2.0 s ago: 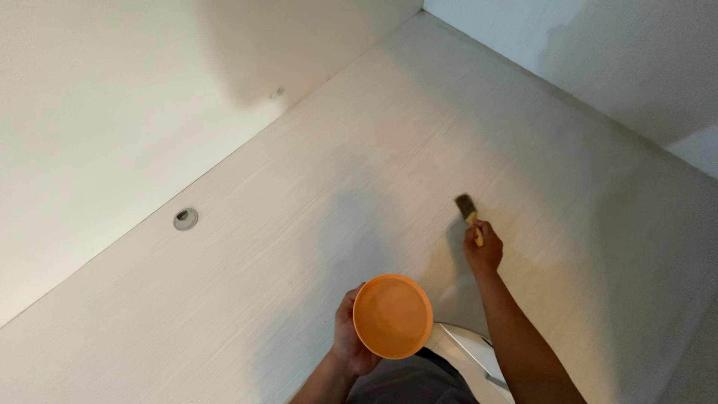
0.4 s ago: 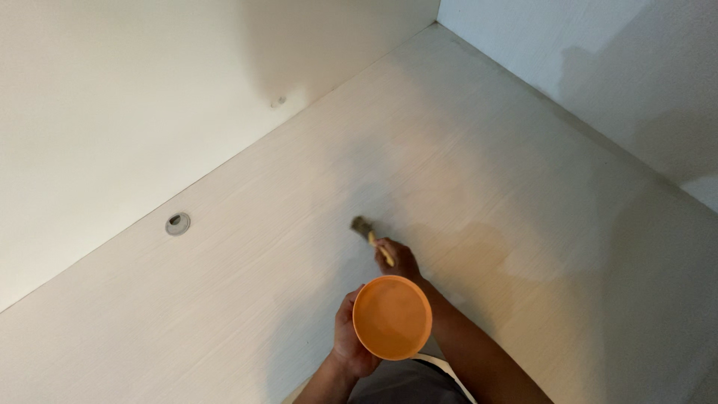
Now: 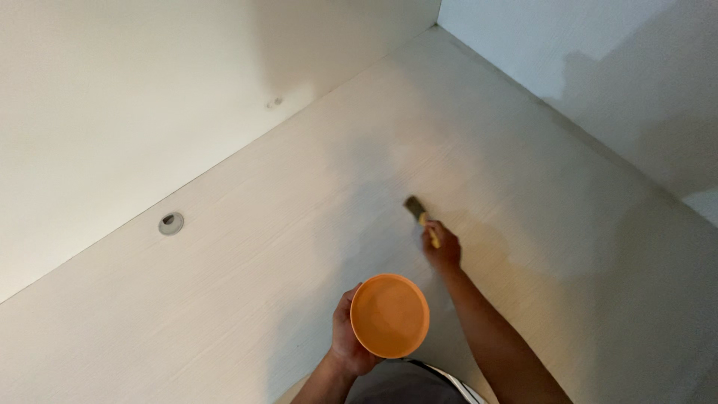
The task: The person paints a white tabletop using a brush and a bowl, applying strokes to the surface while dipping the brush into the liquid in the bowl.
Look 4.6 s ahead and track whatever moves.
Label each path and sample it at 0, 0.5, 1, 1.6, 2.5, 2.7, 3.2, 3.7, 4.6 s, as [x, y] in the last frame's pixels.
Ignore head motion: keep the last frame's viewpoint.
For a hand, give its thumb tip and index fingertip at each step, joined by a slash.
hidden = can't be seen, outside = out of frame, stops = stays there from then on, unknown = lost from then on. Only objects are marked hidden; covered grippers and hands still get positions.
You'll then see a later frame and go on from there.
orange plastic bowl: [389, 315] [391, 315] [387, 310] [382, 303] [382, 298] stops
paintbrush with yellow handle: [423, 219] [443, 215] [389, 230] [423, 218] [427, 212] [375, 221] [426, 205] [389, 210] [425, 199]
left hand: [361, 289]/[395, 287] [361, 285]/[396, 285] [357, 281]/[391, 280] [353, 276]/[387, 274] [350, 271]/[384, 270] [351, 273]/[382, 269] [351, 269]/[383, 266] [358, 273]/[389, 268] [356, 270]/[389, 268]
right hand: [424, 229]/[426, 223] [441, 227]/[447, 219] [393, 242]/[395, 235] [418, 232]/[423, 224] [423, 224]/[427, 218] [378, 232]/[381, 226] [425, 217]/[427, 210] [391, 222]/[393, 214] [422, 210]/[427, 202]

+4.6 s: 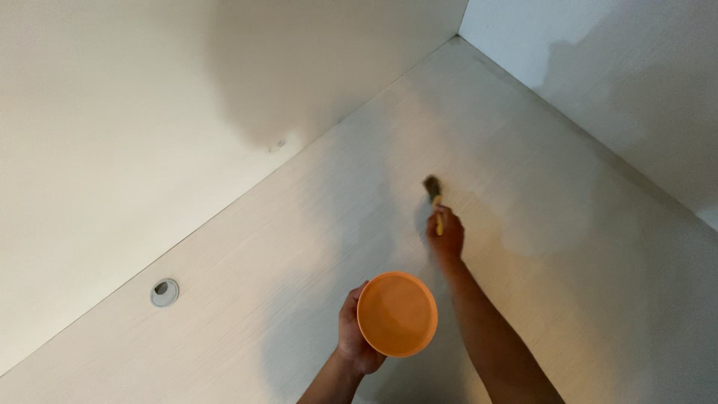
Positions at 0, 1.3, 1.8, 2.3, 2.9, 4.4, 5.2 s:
orange plastic bowl: [397, 314] [404, 323] [403, 323] [412, 329] [409, 330] [397, 329] [398, 333]
paintbrush with yellow handle: [436, 203] [426, 224] [448, 222] [440, 226] [444, 225] [481, 223] [401, 229]
left hand: [365, 285]/[400, 283] [373, 294]/[408, 293] [374, 295]/[408, 292] [382, 297]/[417, 299] [379, 298]/[414, 298] [365, 300]/[402, 300] [369, 303]/[405, 300]
right hand: [433, 215]/[438, 206] [425, 238]/[429, 230] [451, 236]/[452, 227] [439, 240]/[442, 230] [446, 238]/[448, 228] [476, 235]/[481, 227] [401, 241]/[403, 232]

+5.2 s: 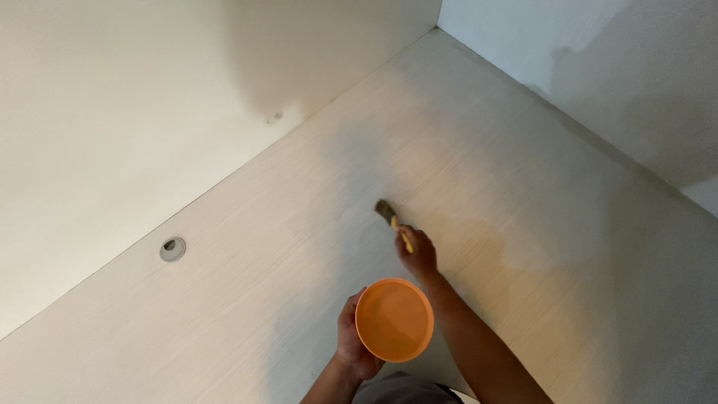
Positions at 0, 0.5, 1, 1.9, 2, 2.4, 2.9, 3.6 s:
paintbrush with yellow handle: [396, 223] [472, 213] [396, 224] [468, 218] [451, 218] [381, 230] [440, 218] [392, 227]
right hand: [397, 236]/[399, 227] [468, 224]/[473, 216] [396, 238]/[399, 228] [463, 229]/[469, 220] [449, 231]/[455, 221] [382, 244]/[385, 234] [441, 230]/[444, 222] [391, 242]/[392, 232]

